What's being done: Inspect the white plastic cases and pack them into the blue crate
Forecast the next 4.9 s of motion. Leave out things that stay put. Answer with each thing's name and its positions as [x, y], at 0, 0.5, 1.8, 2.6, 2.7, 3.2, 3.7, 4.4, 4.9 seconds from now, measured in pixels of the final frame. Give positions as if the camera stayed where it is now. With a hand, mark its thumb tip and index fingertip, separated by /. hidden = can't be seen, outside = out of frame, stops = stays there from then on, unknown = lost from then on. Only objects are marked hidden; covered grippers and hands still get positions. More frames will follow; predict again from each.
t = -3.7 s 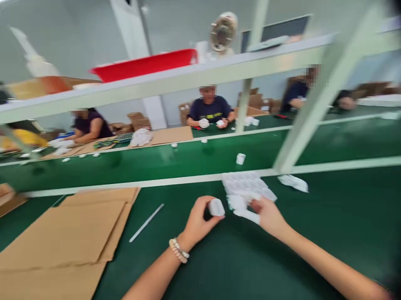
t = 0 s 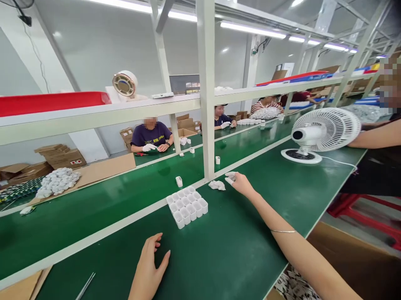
right hand: [227, 181]/[224, 178] [218, 186]/[217, 183] [220, 185]/[221, 186] stops

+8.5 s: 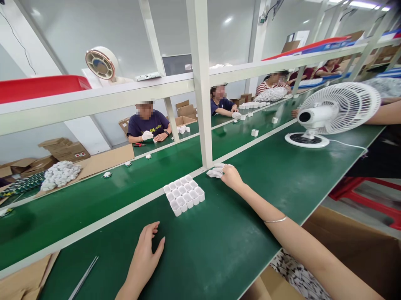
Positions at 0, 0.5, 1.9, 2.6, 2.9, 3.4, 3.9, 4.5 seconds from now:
right hand: [217, 171]/[213, 172] [212, 172]/[217, 175] [219, 171]/[223, 171] [225, 172]/[227, 172] [223, 173]/[225, 173] stops

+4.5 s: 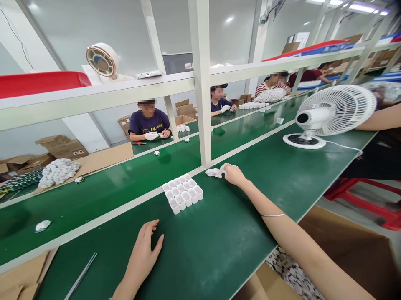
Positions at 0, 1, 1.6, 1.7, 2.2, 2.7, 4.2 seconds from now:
white plastic case: [175, 207] [175, 207] [175, 207] [175, 207] [175, 207] [175, 207] [169, 220]
left hand: [161, 234]/[159, 222] [161, 235]/[160, 222] [161, 235]/[159, 222] [161, 235]/[160, 222] [161, 234]/[160, 222] [161, 235]/[160, 222] [170, 223]/[173, 224]

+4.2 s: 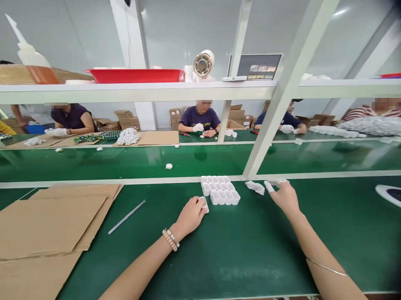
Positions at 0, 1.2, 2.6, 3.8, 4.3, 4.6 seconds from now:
white plastic case: [204, 205] [194, 208] [198, 214] stops
white plug insert with circuit board: [169, 167] [177, 165] [208, 201] [203, 200] [201, 201] [201, 203]
left hand: [205, 208]/[207, 209] [195, 215]/[194, 199] [199, 218]/[203, 204] [204, 221]/[202, 205] stops
right hand: [267, 185]/[266, 182] [182, 170]/[184, 164] [211, 219]/[206, 204] [211, 221]/[209, 207] [208, 227]/[205, 216] [208, 230]/[206, 222]

